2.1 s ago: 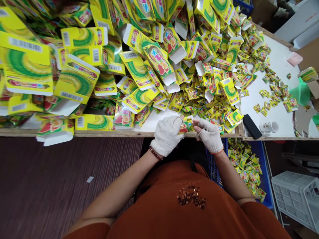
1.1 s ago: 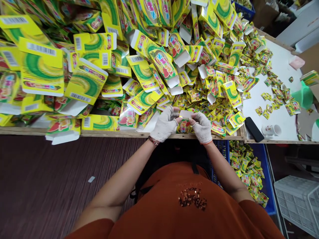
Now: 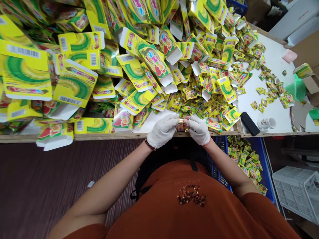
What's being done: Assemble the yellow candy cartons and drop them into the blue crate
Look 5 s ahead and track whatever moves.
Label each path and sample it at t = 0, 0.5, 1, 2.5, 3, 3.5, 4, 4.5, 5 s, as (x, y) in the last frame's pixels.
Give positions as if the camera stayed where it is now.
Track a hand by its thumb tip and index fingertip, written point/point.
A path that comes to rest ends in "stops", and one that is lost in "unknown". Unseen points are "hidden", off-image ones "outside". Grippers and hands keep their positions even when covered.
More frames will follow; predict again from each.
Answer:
yellow candy carton: (182, 124) (174, 123) (289, 148) hidden hidden hidden hidden hidden hidden
yellow candy carton: (214, 124) (214, 124) (214, 124) (214, 124) (214, 124) (208, 124) (203, 124) (197, 130) (197, 127)
bunch of small candy packets: hidden hidden hidden (192, 120) (196, 125) (221, 130) (206, 123) (203, 130) (202, 125)
left hand: (176, 126)/(180, 125) (175, 113)/(181, 113) (189, 118)/(189, 119) (192, 121)/(191, 122) (198, 127)/(196, 128) unknown
right hand: (188, 126)/(180, 123) (209, 123)/(209, 119) (222, 129)/(217, 125) (206, 121)/(205, 121) (198, 126)/(197, 122) (219, 127)/(221, 128) (209, 120)/(209, 120) (203, 127)/(201, 128) (202, 126)/(199, 121)

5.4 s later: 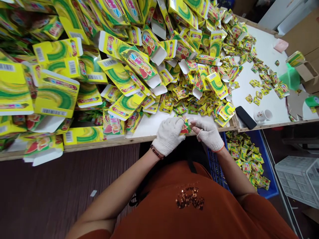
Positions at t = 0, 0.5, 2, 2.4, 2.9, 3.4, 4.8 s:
yellow candy carton: (185, 127) (181, 122) (178, 125) (178, 124) (197, 119) hidden hidden
left hand: (183, 132)/(185, 119) (178, 121)/(175, 113) (176, 124)/(179, 120) (173, 126)/(178, 123) (173, 119)/(174, 114) (179, 119)/(177, 114) (173, 116)/(172, 120)
right hand: (190, 128)/(187, 128) (189, 119)/(186, 117) (180, 124)/(175, 119) (181, 125)/(174, 122) (209, 117)/(201, 111) (194, 111)/(190, 107) (182, 123)/(182, 119)

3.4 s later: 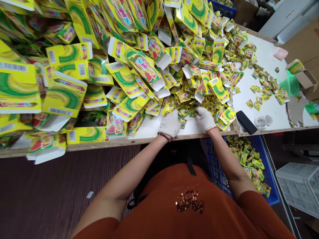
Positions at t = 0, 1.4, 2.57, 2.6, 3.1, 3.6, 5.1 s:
yellow candy carton: (146, 69) (146, 69) (169, 99) (170, 108) (176, 126) (178, 127) (176, 124)
bunch of small candy packets: hidden (181, 124) hidden hidden (188, 125) (189, 125) hidden
left hand: (181, 121)/(179, 117) (175, 119)/(174, 122) (162, 107)/(164, 91) (164, 113)/(165, 98) (174, 130)/(173, 122) (174, 130)/(176, 122) (172, 124)/(173, 119)
right hand: (196, 115)/(192, 110) (184, 125)/(184, 122) unknown

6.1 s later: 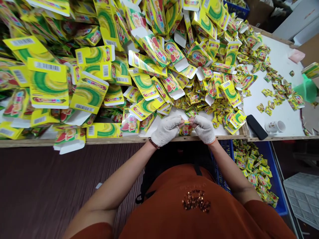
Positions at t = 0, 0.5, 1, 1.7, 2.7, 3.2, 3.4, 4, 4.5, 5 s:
yellow candy carton: (186, 127) (218, 124) hidden hidden hidden hidden hidden hidden hidden hidden
yellow candy carton: hidden hidden hidden hidden hidden hidden hidden (180, 125) (185, 130) (188, 130)
bunch of small candy packets: hidden hidden hidden (208, 125) (188, 124) (194, 125) (193, 127) (197, 129) (199, 130) (199, 127)
left hand: (184, 124)/(183, 126) (181, 117)/(181, 117) (189, 120)/(191, 120) (186, 124)/(184, 119) (187, 119)/(180, 116) (171, 111)/(170, 104) (155, 112)/(144, 98) (187, 135)/(178, 108) (180, 136)/(182, 123) (183, 136)/(183, 125)
right hand: (190, 123)/(188, 124) (224, 119)/(219, 119) (210, 122)/(212, 117) (207, 126)/(206, 122) (191, 125)/(194, 128) (194, 122)/(192, 122) (193, 125)/(192, 125) (198, 126)/(197, 127) stops

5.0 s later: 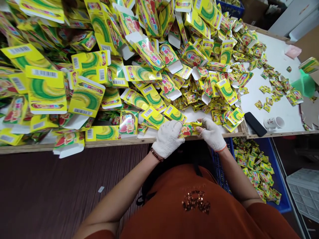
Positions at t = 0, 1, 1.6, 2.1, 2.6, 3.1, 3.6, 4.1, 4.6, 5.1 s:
yellow candy carton: (186, 130) (186, 124) (186, 126) (185, 127) (191, 124) hidden hidden hidden hidden hidden
yellow candy carton: (174, 114) (174, 114) (174, 114) (174, 114) (174, 114) (174, 114) (174, 114) (174, 114) (186, 116) (189, 122)
bunch of small candy packets: hidden hidden hidden hidden hidden (216, 117) (209, 122) (198, 127) (207, 124) (212, 122)
left hand: (181, 136)/(181, 125) (183, 126)/(179, 118) (183, 123)/(183, 122) (181, 125)/(184, 124) (183, 124)/(185, 117) (194, 127)/(196, 122) (188, 122)/(187, 124) (196, 126)/(192, 125) (185, 120)/(188, 115) (192, 129)/(191, 114)
right hand: (195, 128)/(195, 126) (193, 122)/(195, 117) (188, 123)/(186, 122) (188, 124)/(185, 124) (203, 121)/(201, 119) (213, 122)/(218, 116) (213, 122)/(214, 124) (197, 128)/(199, 125) (208, 120)/(208, 121) (212, 118)/(212, 121)

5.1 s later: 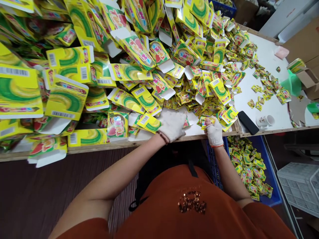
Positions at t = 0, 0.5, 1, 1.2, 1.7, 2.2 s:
yellow candy carton: (183, 123) (187, 130) (188, 126) (191, 126) (188, 124) (185, 126)
bunch of small candy packets: (206, 122) (198, 127) (198, 123) hidden hidden hidden
left hand: (187, 130)/(185, 114) (185, 134)/(189, 124) (187, 131)/(189, 120) (189, 130)/(192, 122) (186, 125)/(184, 117) (184, 123)/(183, 122)
right hand: (206, 118)/(207, 121) (196, 121)/(199, 126) (199, 123)/(198, 126) (196, 128)/(191, 127) (196, 121)/(196, 120) (190, 122)/(190, 121)

